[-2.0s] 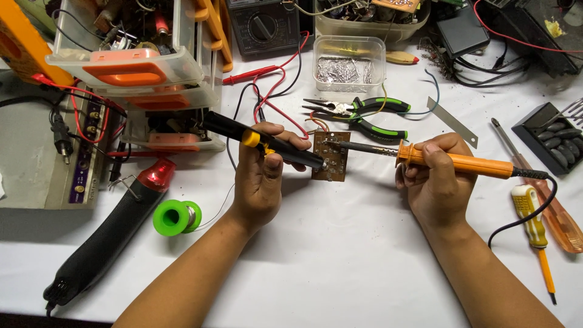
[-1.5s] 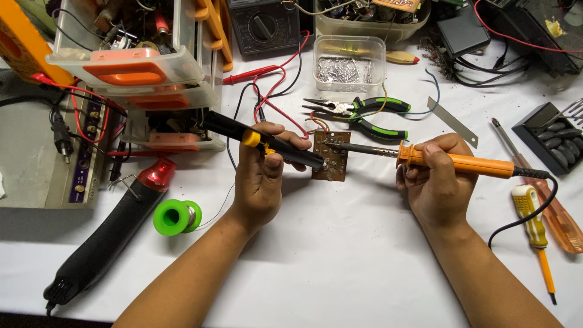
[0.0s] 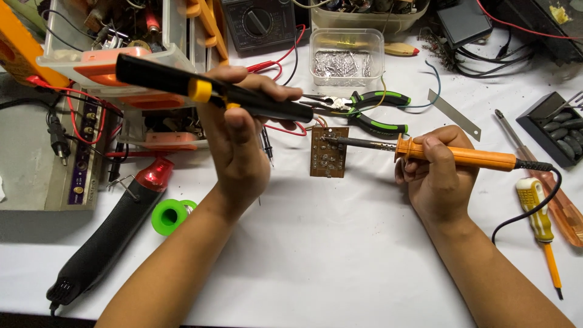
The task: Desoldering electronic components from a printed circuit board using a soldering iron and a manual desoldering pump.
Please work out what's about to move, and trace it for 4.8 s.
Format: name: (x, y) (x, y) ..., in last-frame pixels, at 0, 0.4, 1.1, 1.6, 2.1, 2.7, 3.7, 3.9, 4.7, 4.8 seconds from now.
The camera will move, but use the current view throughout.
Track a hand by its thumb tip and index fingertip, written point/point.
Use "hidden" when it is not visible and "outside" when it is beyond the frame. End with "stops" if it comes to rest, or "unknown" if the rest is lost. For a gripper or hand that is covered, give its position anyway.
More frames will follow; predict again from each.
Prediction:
black and yellow desoldering pump: (223, 92) (240, 92) (241, 90) (240, 91) (237, 90) (238, 90) (267, 103) (267, 104) (275, 109) (276, 109)
left hand: (234, 118)/(242, 82) (248, 115)/(261, 81) (249, 113)/(261, 79) (248, 113)/(261, 81) (246, 112)/(260, 80) (249, 114)/(261, 81) (277, 123)/(289, 99) (278, 123)/(291, 101) (290, 130)/(298, 105) (290, 129)/(299, 107)

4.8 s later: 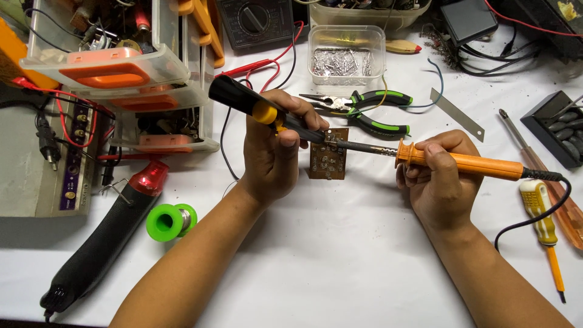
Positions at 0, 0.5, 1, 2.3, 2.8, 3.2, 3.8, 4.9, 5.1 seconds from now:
black and yellow desoldering pump: (272, 114) (267, 115) (230, 30) outside outside outside outside outside outside
left hand: (288, 135)/(297, 110) (283, 137)/(289, 105) (249, 42)/(246, 7) outside outside outside outside outside outside

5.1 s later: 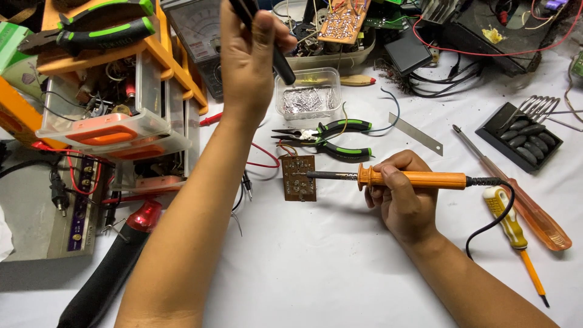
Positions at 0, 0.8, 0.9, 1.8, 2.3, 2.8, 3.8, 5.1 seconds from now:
black and yellow desoldering pump: (255, 25) (250, 47) (250, 48) (231, 38) (235, 38) (218, 36) (219, 42) (258, 35)
left hand: (264, 19)/(263, 15) (224, 20)/(255, 40) (220, 21)/(251, 41) (162, 9)/(229, 35) (166, 13)/(223, 26) (147, 9)/(198, 23) (182, 18)/(203, 24) outside

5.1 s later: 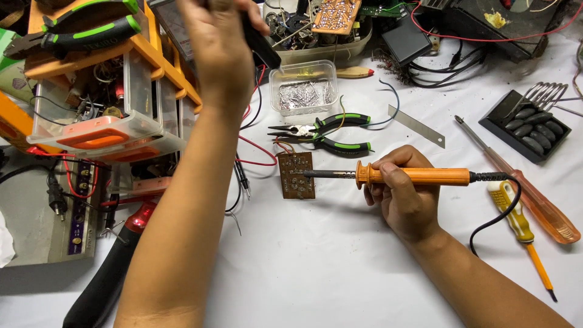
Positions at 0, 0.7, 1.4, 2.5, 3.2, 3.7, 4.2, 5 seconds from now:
black and yellow desoldering pump: (246, 29) (262, 38) (238, 24) (220, 28) (3, 95) (76, 136) (153, 122) (218, 76)
orange-handled soldering iron: (383, 175) (384, 176) (382, 176) (382, 176) (547, 135) outside outside outside
left hand: outside (215, 10)/(268, 36) outside/(232, 16) outside/(211, 21) outside/(12, 83) (69, 135)/(59, 84) (111, 109)/(131, 85) (187, 46)/(212, 51)
right hand: (387, 166)/(383, 173) (386, 165)/(382, 172) (386, 166)/(380, 172) (385, 166)/(379, 172) outside/(562, 144) outside outside outside

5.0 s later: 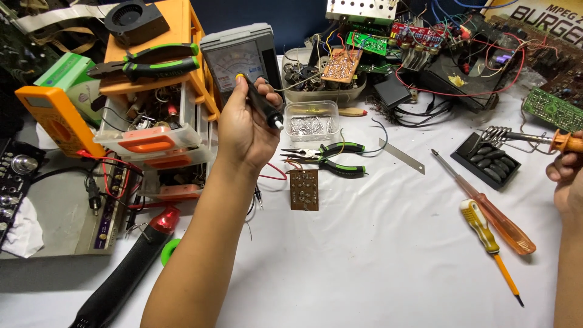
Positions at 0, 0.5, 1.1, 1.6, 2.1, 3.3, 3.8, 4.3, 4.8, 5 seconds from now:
black and yellow desoldering pump: (258, 99) (254, 99) (262, 57) (325, 85) (328, 54) (327, 62) (327, 63) (343, 52) (335, 133) (335, 166)
left hand: (238, 77)/(257, 81) (237, 74)/(259, 75) (269, 63)/(270, 30) (338, 111)/(325, 81) (331, 81)/(315, 67) (323, 82)/(320, 48) (320, 79)/(320, 50) (323, 90)/(322, 59) (325, 131)/(322, 109) (259, 105)/(269, 71)
right hand: outside/(573, 138) outside/(569, 155) (576, 205)/(561, 229) (354, 70)/(339, 64) (362, 28)/(310, 50) (359, 34)/(329, 43) (354, 45)/(335, 41) (350, 21)/(341, 15) (328, 141)/(329, 126) (328, 156)/(328, 177)

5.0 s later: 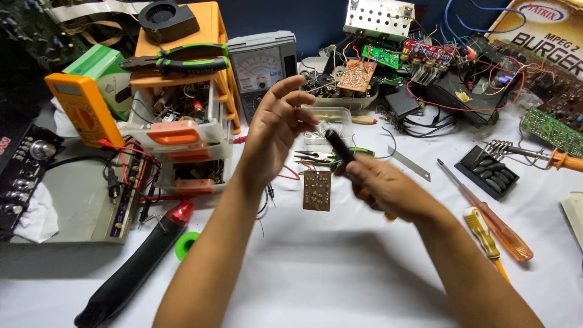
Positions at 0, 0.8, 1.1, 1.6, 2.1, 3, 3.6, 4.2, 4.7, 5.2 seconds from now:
black and yellow desoldering pump: (355, 170) (326, 192) (329, 194) (331, 191) (336, 198) (335, 190) (334, 192) (329, 185) (332, 201) (332, 199)
left hand: (293, 108)/(303, 78) (294, 117)/(323, 119) (295, 118)/(324, 123) (287, 118)/(314, 123) (292, 105)/(318, 112) (297, 112)/(324, 118) (296, 114)/(322, 119) (290, 113)/(316, 115) (299, 113)/(324, 118) (293, 111)/(314, 118)
right hand: (350, 160)/(348, 180) (326, 191)/(326, 215) (327, 191)/(330, 215) (324, 194)/(337, 198) (335, 198)/(328, 215) (327, 198)/(334, 187) (326, 201)/(329, 182) (325, 196)/(330, 182) (323, 210)/(323, 204) (334, 202)/(319, 211)

